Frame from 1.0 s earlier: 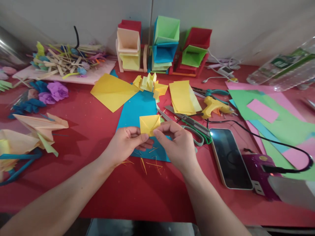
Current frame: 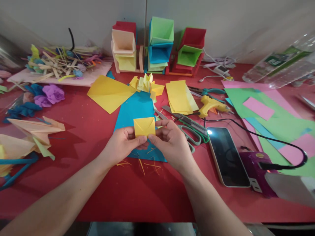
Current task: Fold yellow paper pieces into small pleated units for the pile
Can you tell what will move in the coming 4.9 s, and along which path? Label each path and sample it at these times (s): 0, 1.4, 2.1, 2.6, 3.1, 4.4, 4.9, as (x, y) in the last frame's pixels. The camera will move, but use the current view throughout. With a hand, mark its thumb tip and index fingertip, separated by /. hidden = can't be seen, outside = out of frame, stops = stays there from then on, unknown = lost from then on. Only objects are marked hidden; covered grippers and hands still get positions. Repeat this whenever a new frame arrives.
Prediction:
small folded yellow paper: (144, 127) (147, 129) (149, 135) (147, 140) (146, 139) (141, 145) (140, 146)
left hand: (149, 136)/(149, 133) (147, 138)/(149, 127) (142, 136)/(149, 138) (147, 131)/(149, 131) (148, 133)/(152, 131) (141, 130)/(142, 138) (141, 131)/(144, 136)
right hand: (149, 135)/(155, 125) (151, 137)/(157, 125) (156, 135)/(157, 122) (154, 134)/(151, 134) (156, 136)/(147, 126) (150, 141)/(142, 132) (147, 141)/(142, 133)

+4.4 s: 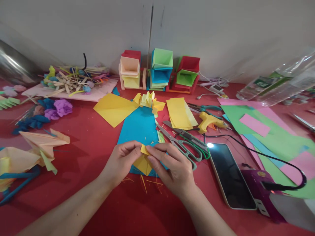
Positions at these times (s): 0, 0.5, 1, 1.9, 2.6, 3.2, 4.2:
small folded yellow paper: (143, 161) (142, 162) (141, 166) (147, 158) (143, 157) (145, 158) (149, 154)
left hand: (143, 146)/(145, 154) (144, 147)/(146, 151) (146, 147)/(143, 156) (148, 153)/(149, 156) (144, 144)/(141, 150) (145, 148)/(146, 154) (147, 149)/(147, 150)
right hand: (152, 158)/(145, 149) (150, 158)/(144, 149) (147, 158)/(144, 158) (152, 154)/(153, 158) (152, 151)/(150, 149) (153, 150)/(153, 155) (155, 151)/(150, 144)

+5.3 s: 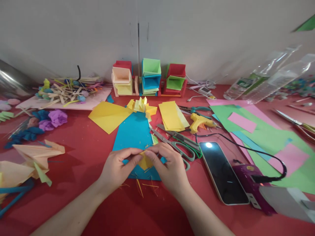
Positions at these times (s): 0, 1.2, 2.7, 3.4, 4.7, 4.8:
small folded yellow paper: (145, 161) (133, 150) (133, 142) (130, 139) (131, 141) (131, 142)
left hand: (142, 156)/(145, 154) (129, 141)/(129, 144) (130, 143)/(130, 138) (123, 136)/(126, 131) (126, 140)/(127, 132) (126, 141)/(127, 132)
right hand: (146, 153)/(144, 154) (148, 114)/(147, 103) (135, 145)/(140, 142) (138, 145)/(136, 134) (140, 143)/(141, 142) (140, 143)/(142, 143)

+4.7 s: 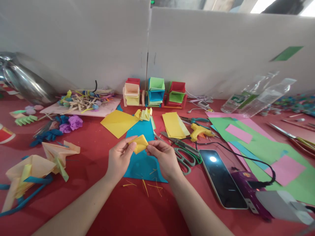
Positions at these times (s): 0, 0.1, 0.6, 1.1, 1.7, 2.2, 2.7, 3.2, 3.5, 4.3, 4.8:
small folded yellow paper: (140, 144) (140, 144) (140, 147) (144, 147) (139, 141) (155, 107) (150, 109) (150, 109) (151, 109) (153, 109) (154, 113)
left hand: (136, 142)/(136, 136) (136, 143)/(136, 136) (138, 142)/(139, 139) (143, 147)/(144, 145) (139, 143)/(137, 142) (142, 146)/(143, 142) (140, 143)/(142, 142) (140, 143)/(142, 142) (140, 143)/(142, 142) (140, 143)/(141, 143) (116, 131)/(112, 129)
right hand: (148, 145)/(148, 145) (148, 145)/(149, 145) (149, 143)/(146, 142) (148, 146)/(147, 143) (139, 150)/(138, 147) (159, 111)/(158, 109) (153, 112)/(155, 109) (143, 109)/(153, 107) (148, 110)/(155, 109) (153, 111)/(155, 105) (126, 117)/(125, 115)

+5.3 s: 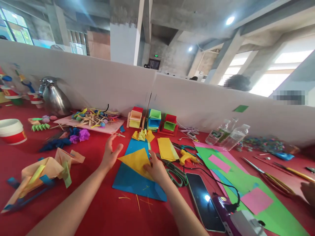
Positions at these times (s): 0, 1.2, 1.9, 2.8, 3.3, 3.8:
large yellow paper sheet: (138, 162) (139, 168) (138, 171) (137, 176) (139, 174) (136, 178)
left hand: (121, 143)/(117, 136) (128, 176)/(136, 170) (124, 201)/(137, 173) (123, 184)/(138, 187) (129, 172)/(131, 154) (135, 197)/(144, 187)
right hand: (146, 166)/(148, 152) (151, 176)/(144, 170) (146, 178)/(143, 179) (151, 184)/(144, 189) (151, 182)/(149, 170) (151, 180)/(144, 175)

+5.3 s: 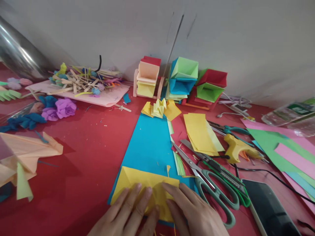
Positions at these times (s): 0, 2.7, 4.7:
large yellow paper sheet: (145, 191) (144, 193) (150, 185)
left hand: (142, 226)/(157, 207) (140, 234)/(155, 213) (136, 211)/(137, 187)
right hand: (174, 200)/(163, 188) (171, 208)/(170, 185) unknown

